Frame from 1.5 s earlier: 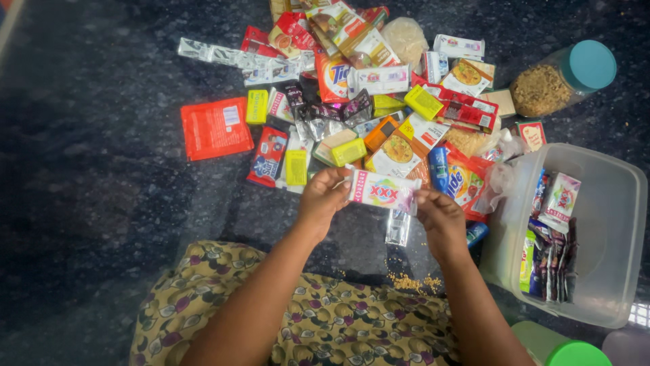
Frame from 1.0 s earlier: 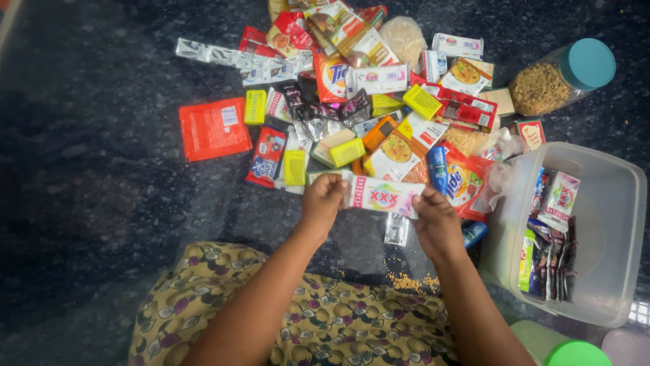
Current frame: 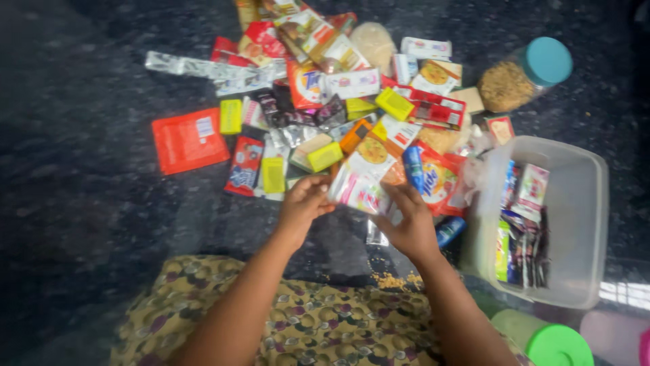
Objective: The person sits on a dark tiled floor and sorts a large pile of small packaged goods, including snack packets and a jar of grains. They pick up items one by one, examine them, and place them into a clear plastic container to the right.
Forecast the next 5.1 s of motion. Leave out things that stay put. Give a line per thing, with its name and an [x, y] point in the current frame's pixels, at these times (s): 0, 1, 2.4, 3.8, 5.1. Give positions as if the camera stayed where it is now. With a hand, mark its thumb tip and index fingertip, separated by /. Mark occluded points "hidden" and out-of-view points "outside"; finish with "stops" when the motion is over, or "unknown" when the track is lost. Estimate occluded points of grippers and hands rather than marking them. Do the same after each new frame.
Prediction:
white and pink XXX soap packet: [362, 192] [535, 183] hidden [536, 189] [536, 189]
white and pink XXX soap packet: [350, 84] [350, 84] [350, 84] [351, 144] [362, 204]
left hand: [325, 187]/[329, 180] [323, 190]/[325, 184] [317, 191]/[320, 185] [331, 203]/[323, 188] [326, 192]/[327, 188]
right hand: [372, 219]/[385, 183] [512, 202]/[541, 196] [524, 146]/[546, 132] [354, 169]/[361, 133] [400, 200]/[401, 201]

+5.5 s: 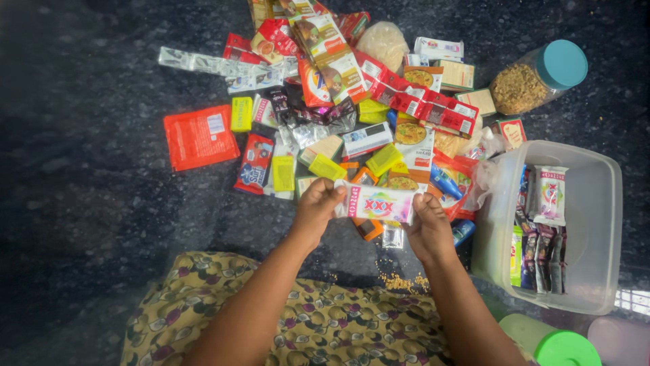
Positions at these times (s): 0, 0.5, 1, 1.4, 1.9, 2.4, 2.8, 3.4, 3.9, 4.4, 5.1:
white and pink XXX soap packet: [379, 204] [381, 199] [378, 201] [383, 194] [596, 172] [568, 184] [569, 180] [571, 180] [563, 199] stops
strip of black and silver shampoo sachets: [313, 116] [313, 116] [313, 116] [313, 116] [313, 116] [313, 116] [313, 116] [313, 116] [313, 116] [313, 116] [381, 198]
left hand: [341, 189]/[339, 194] [346, 193]/[345, 198] [343, 192]/[344, 198] [335, 191]/[341, 192] [344, 207]/[343, 190] [346, 207]/[344, 190] [345, 207]/[342, 189] [345, 207]/[344, 188] [343, 208]/[341, 191] [348, 212]/[345, 189] [375, 214]/[373, 195]
right hand: [420, 198]/[418, 200] [420, 197]/[421, 196] [397, 214]/[403, 187] [397, 218]/[406, 184] [566, 199]/[605, 193] [540, 207]/[566, 197] [551, 202]/[556, 178] [533, 201]/[555, 176] [509, 144]/[534, 122] [353, 127]/[352, 115] [415, 231]/[439, 204]

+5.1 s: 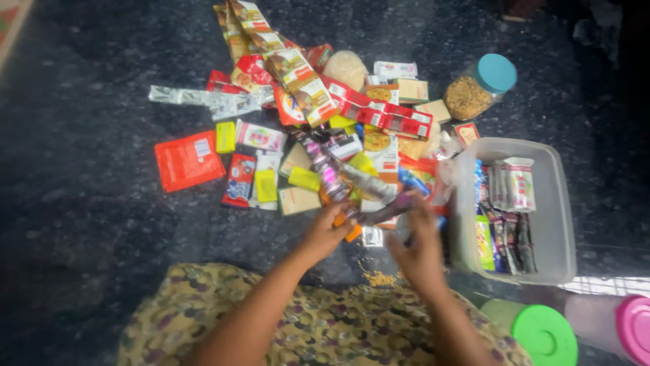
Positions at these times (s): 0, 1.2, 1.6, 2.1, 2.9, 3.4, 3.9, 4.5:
strip of black and silver shampoo sachets: [357, 206] [361, 190] [421, 208] [384, 212] [387, 201] [375, 197] [374, 193] [334, 167]
left hand: [354, 222]/[352, 205] [364, 134]/[377, 122] [403, 242]/[415, 237] [376, 186]/[388, 182] [376, 161]/[385, 164] [364, 162]/[369, 149] [376, 161]/[359, 147] [300, 116]/[331, 97]
right hand: [389, 233]/[406, 204] [418, 209]/[415, 195] [422, 208]/[416, 191] [389, 229]/[385, 221] [387, 226]/[384, 210] [384, 229]/[378, 211] [400, 219]/[399, 203] [360, 257]/[360, 237]

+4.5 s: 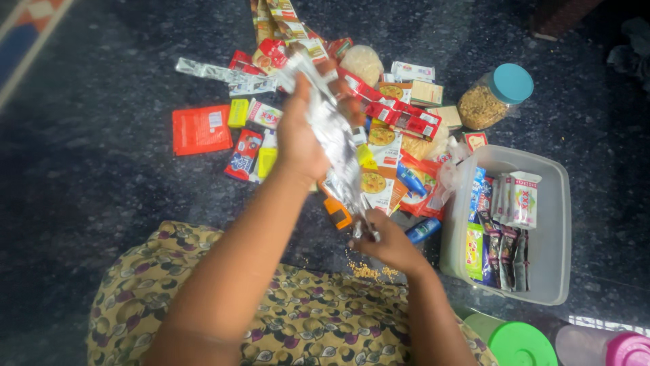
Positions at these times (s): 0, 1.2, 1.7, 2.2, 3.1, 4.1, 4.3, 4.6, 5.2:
strip of black and silver shampoo sachets: [335, 147] [323, 109] [394, 211] [406, 211] [389, 184] [368, 144] [349, 124] [336, 119] [333, 126]
left hand: [296, 76]/[331, 63] outside [401, 151]/[412, 153] [405, 160]/[420, 173] [371, 123]/[403, 141] [359, 89]/[381, 98] [328, 53]/[353, 69] [306, 41]/[327, 60] [304, 63]/[326, 68]
right hand: [352, 247]/[356, 227] [366, 225]/[363, 201] [429, 210]/[415, 206] [434, 193]/[420, 187] [398, 194]/[393, 180] [376, 224]/[374, 216] [376, 238]/[375, 219] [368, 236]/[369, 227] [376, 225]/[377, 209]

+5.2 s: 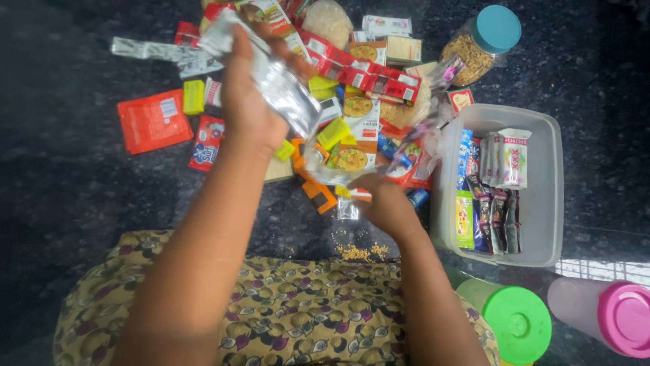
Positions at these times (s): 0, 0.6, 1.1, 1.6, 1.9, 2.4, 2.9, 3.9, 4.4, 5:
strip of black and silver shampoo sachets: [289, 102] [334, 132] [287, 153] [351, 170] [353, 163] [340, 157] [310, 137] [309, 112] [271, 111] [307, 167]
left hand: [234, 28]/[266, 30] [295, 50]/[335, 70] [268, 90]/[294, 95] [336, 153]/[361, 159] [335, 170]/[362, 152] [343, 142]/[350, 142] [278, 109]/[308, 109] [235, 42]/[286, 53] [152, 29]/[212, 36] [288, 127]/[313, 117]
right hand: [353, 203]/[352, 185] [342, 211]/[332, 180] [372, 218]/[368, 205] [370, 202]/[365, 190] [364, 185]/[366, 163] [375, 162]/[387, 147] [372, 178]/[374, 169] [338, 195]/[357, 152] [355, 195]/[367, 190] [377, 227]/[365, 211]

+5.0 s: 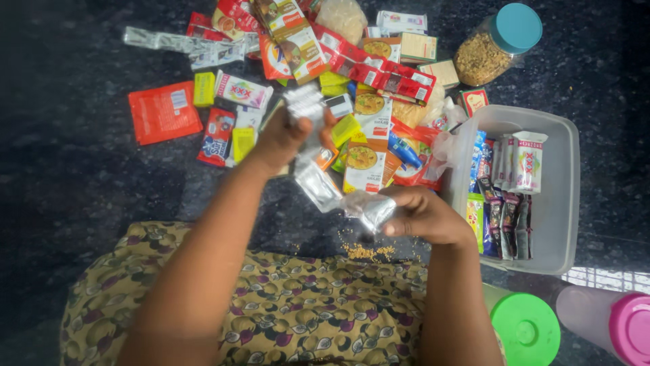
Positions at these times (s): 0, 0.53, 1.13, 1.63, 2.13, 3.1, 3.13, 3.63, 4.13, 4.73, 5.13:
strip of black and silver shampoo sachets: [317, 168] [368, 178] [355, 169] [348, 164] [329, 144] [326, 160] [332, 170] [354, 189] [328, 175] [328, 167] [337, 169]
left hand: [300, 128]/[324, 118] [342, 158]/[361, 149] [321, 140]/[361, 139] [327, 149]/[363, 143] [317, 108]/[327, 108] [335, 141]/[343, 134] [340, 146]/[348, 140] [333, 161]/[366, 164] [301, 149]/[323, 142] [320, 147]/[333, 135] [331, 139]/[328, 143]
right hand: [386, 231]/[374, 214] [400, 221]/[388, 206] [376, 188]/[369, 166] [356, 175]/[373, 165] [346, 201]/[343, 173] [390, 204]/[379, 192] [388, 200]/[377, 191] [358, 174]/[375, 168] [375, 174]/[340, 178] [337, 188]/[339, 172] [337, 190]/[354, 165]

